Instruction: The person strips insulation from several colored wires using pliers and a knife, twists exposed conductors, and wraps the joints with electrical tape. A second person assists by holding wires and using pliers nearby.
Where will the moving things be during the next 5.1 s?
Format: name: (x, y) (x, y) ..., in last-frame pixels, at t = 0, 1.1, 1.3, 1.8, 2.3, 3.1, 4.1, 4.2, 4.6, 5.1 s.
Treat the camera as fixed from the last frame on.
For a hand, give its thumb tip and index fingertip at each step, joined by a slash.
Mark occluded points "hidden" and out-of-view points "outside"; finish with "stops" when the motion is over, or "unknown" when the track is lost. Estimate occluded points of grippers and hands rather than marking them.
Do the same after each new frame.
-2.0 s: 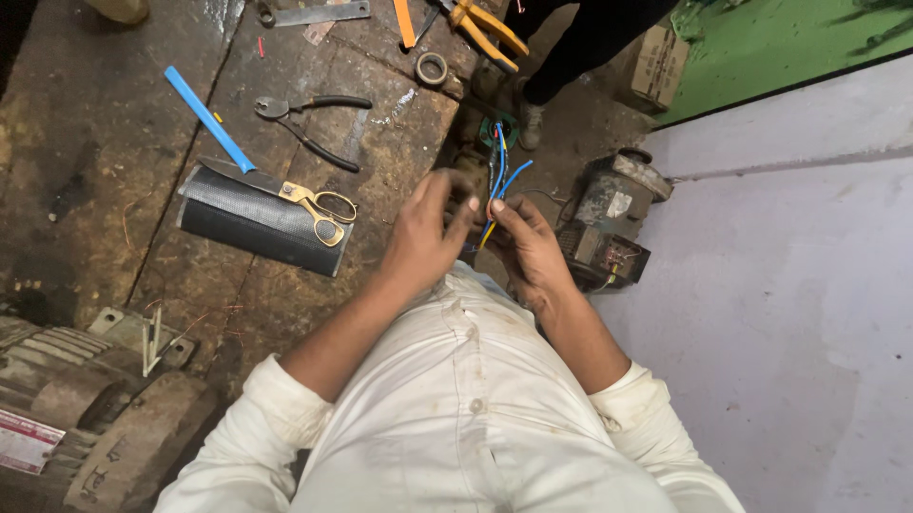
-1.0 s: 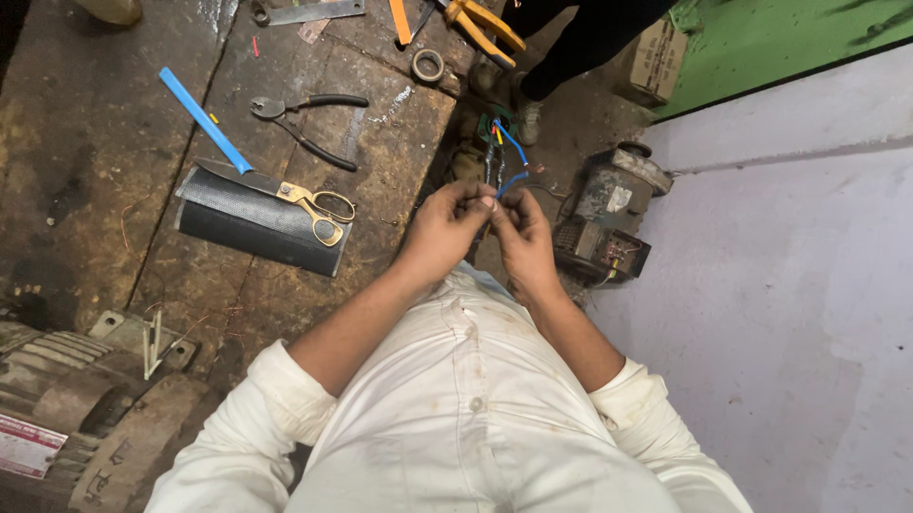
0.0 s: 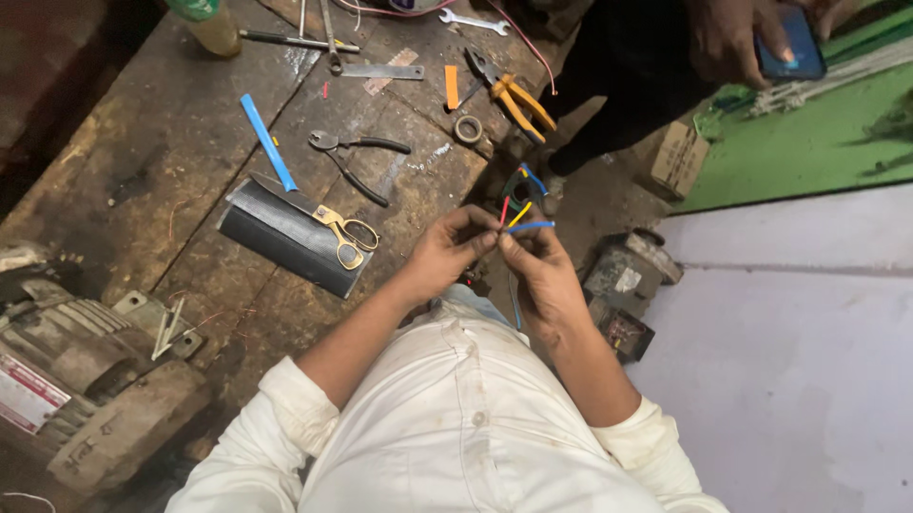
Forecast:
cable with blue, red and yellow wires: (512, 217) (425, 233) (434, 223) (461, 200) (472, 207) (470, 211) (467, 207) (463, 203) (474, 195) (472, 194)
black-handled wire cutters: (349, 155) (354, 155) (438, 123) (506, 197) (511, 195) (515, 201) (509, 190) (518, 185) (504, 208) (500, 207)
left hand: (497, 237)/(499, 229) (402, 221)/(404, 222) (412, 210)/(411, 210) (449, 196)/(445, 194) (460, 192)/(456, 199) (463, 197)/(461, 203) (459, 195)/(460, 188) (450, 189)/(449, 190) (466, 200)/(454, 191) (463, 201)/(453, 204)
right hand: (506, 242)/(512, 226) (350, 160)/(352, 136) (418, 119)/(421, 104) (504, 233)/(486, 209) (508, 218)/(508, 208) (513, 228)/(505, 225) (514, 209)/(505, 177) (516, 205)/(506, 171) (502, 230)/(488, 187) (514, 230)/(496, 182)

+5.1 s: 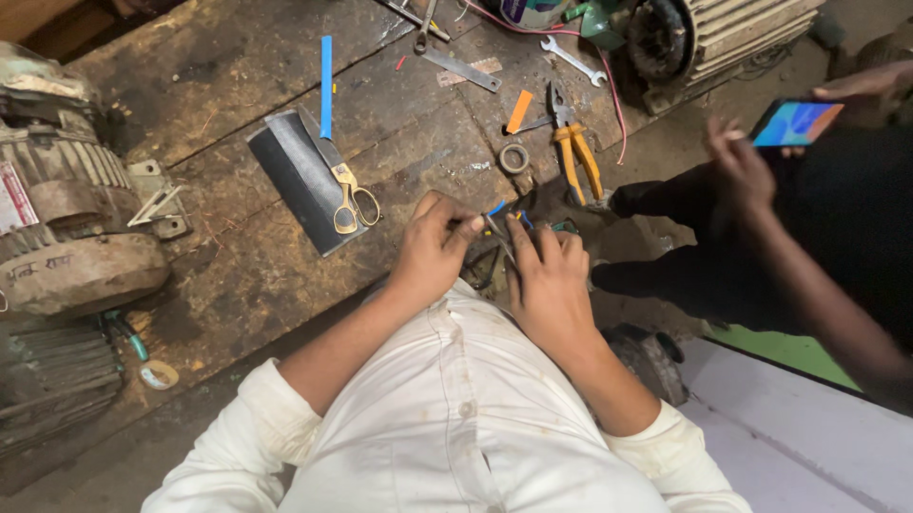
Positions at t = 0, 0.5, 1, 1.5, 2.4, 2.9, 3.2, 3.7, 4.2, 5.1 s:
cable with blue, red and yellow wires: (489, 219) (483, 218) (469, 224) (464, 222) (447, 242) (481, 251) (483, 265) (470, 262) (490, 248) (519, 251)
black-handled wire cutters: (504, 244) (504, 242) (491, 244) (491, 239) (459, 120) stops
left hand: (477, 221)/(467, 220) (491, 234)/(471, 228) (483, 246)/(465, 240) (484, 236)/(460, 243) (405, 212)/(410, 207) (449, 236)/(464, 224) (444, 246)/(453, 244) (456, 255)/(439, 249) (436, 260)/(438, 254) (492, 259)/(499, 255)
right hand: (512, 272)/(514, 219) (502, 271)/(506, 221) (495, 291)/(483, 225) (485, 289)/(480, 215) (526, 170)/(511, 122) (508, 263)/(509, 225) (541, 296)/(520, 257) (501, 273)/(491, 253) (548, 253)/(551, 245) (516, 284)/(525, 274)

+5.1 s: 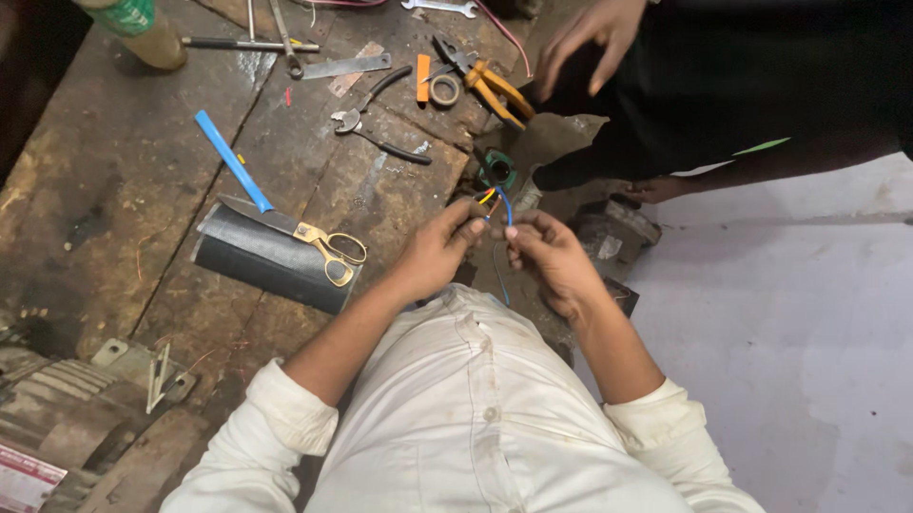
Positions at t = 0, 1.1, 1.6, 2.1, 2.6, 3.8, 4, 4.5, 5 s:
cable with blue, red and yellow wires: (495, 202) (515, 214) (518, 207) (521, 203) (520, 203) (513, 204) (514, 207) (509, 207) (502, 206)
left hand: (481, 224)/(481, 217) (512, 237)/(515, 224) (511, 232)/(510, 217) (518, 230)/(513, 223) (520, 226)/(512, 220) (514, 220)/(505, 218) (516, 222)/(507, 221) (510, 224)/(502, 219) (503, 221)/(495, 217)
right hand: (509, 231)/(509, 219) (521, 241)/(516, 247) (523, 235)/(518, 243) (545, 229)/(534, 232) (529, 244)/(531, 226) (520, 236)/(521, 237) (522, 243)/(517, 236) (518, 249)/(526, 242) (530, 248)/(538, 225)

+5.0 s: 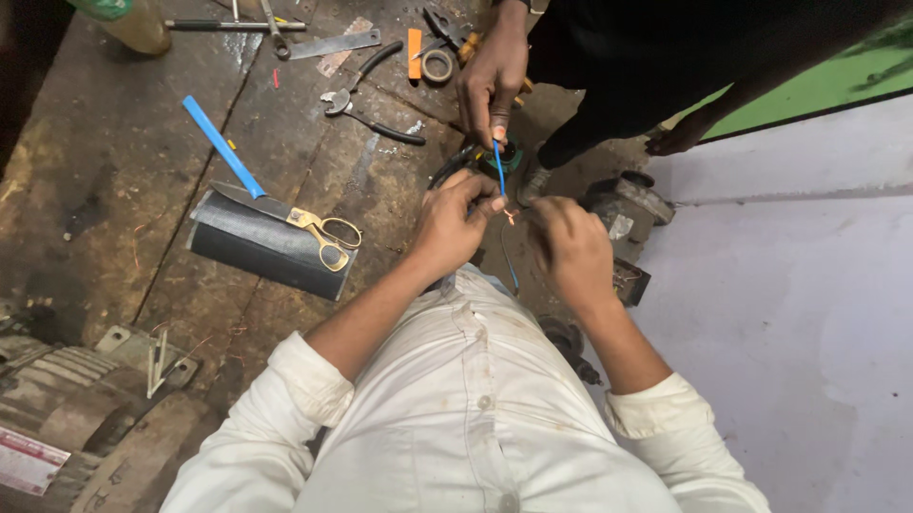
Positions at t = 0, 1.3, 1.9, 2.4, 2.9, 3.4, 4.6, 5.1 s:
cable with blue, red and yellow wires: (501, 185) (491, 186) (493, 184) (481, 179) (466, 174) (464, 166) (457, 162) (452, 164)
yellow-handled pliers: (461, 41) (461, 41) (461, 41) (461, 41) (452, 41) (569, 163) (541, 225) (542, 235)
left hand: (502, 201)/(494, 197) (490, 203)/(482, 199) (494, 199)/(486, 197) (479, 203)/(475, 199) (471, 199)/(465, 200) (475, 187)/(466, 189) (468, 181)/(466, 185) (468, 185)/(463, 185)
right hand: (530, 228)/(537, 205) (512, 221)/(500, 236) (501, 223)/(506, 215) (511, 132)/(531, 110) (475, 77)/(468, 48) (553, 187)/(546, 159) (550, 261)/(536, 200) (549, 278)/(514, 230)

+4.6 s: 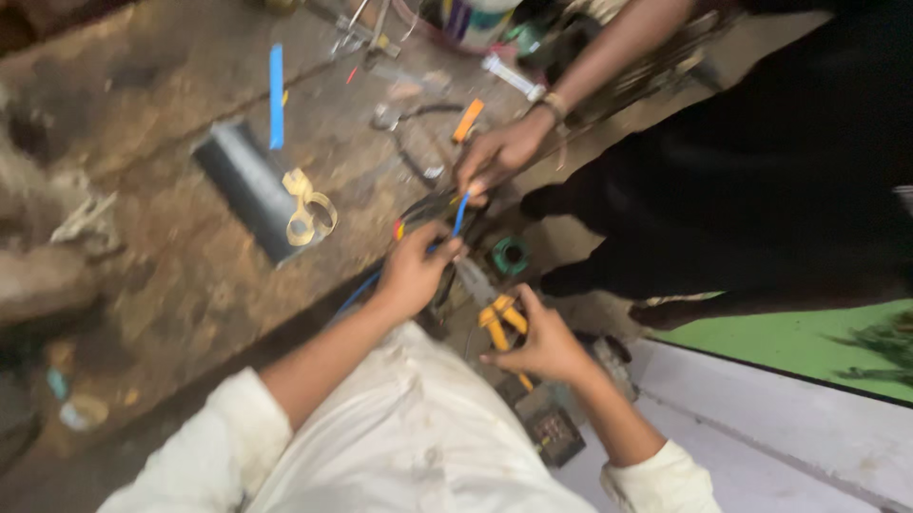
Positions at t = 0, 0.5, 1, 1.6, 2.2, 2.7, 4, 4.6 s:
cable with blue, red and yellow wires: (458, 222) (453, 222) (461, 223) (460, 225) (454, 224) (454, 226) (441, 218) (436, 213)
yellow-handled pliers: (496, 313) (491, 321) (499, 302) (500, 303) (505, 319) (480, 306) (400, 172) (400, 172)
left hand: (457, 242)/(454, 246) (455, 245)/(452, 245) (463, 245)/(452, 240) (464, 246)/(454, 243) (453, 243)/(446, 245) (448, 238)/(447, 246) (433, 248)/(432, 231) (421, 222)/(418, 230)
right hand: (490, 356)/(508, 296) (479, 369)/(475, 310) (491, 339)/(509, 282) (500, 332)/(523, 271) (506, 351)/(509, 304) (478, 331)/(490, 294) (448, 237)/(445, 227) (443, 223)/(427, 196)

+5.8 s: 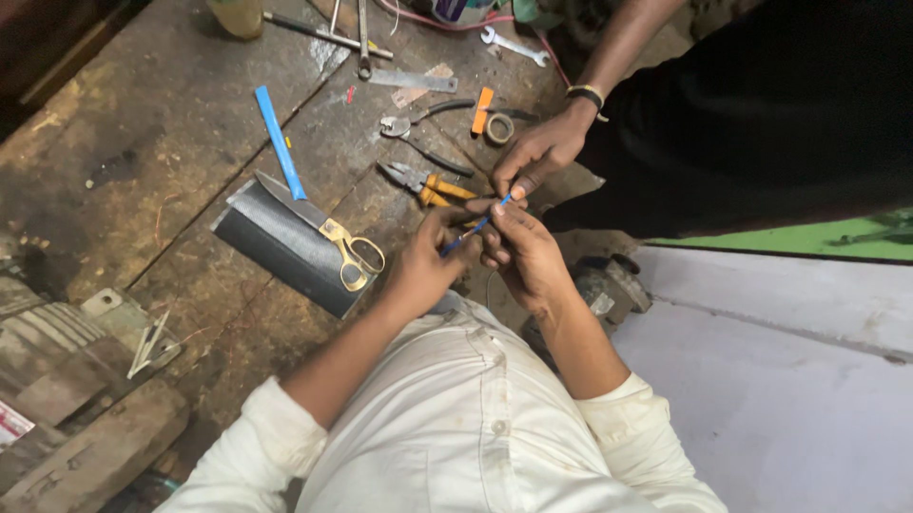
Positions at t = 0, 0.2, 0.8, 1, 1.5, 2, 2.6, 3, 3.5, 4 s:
roll of black electrical tape: (499, 128) (499, 128) (499, 128) (499, 128) (524, 240) (478, 277) (482, 289) (482, 254) (473, 259) (477, 263)
left hand: (475, 243)/(463, 220) (445, 259)/(440, 232) (435, 252)/(431, 243) (436, 254)/(434, 248) (441, 271)/(452, 263) (462, 267)/(464, 246) (453, 274)/(456, 252) (451, 251)/(441, 237) (454, 254)/(451, 229) (451, 253)/(452, 239)
right hand: (498, 206)/(471, 206) (501, 218)/(482, 225) (494, 147)/(496, 133) (482, 154)/(484, 149) (523, 262)/(509, 251) (484, 299)/(479, 286) (474, 308)/(487, 258) (483, 262)/(482, 253) (465, 266)/(471, 254) (487, 276)/(479, 252)

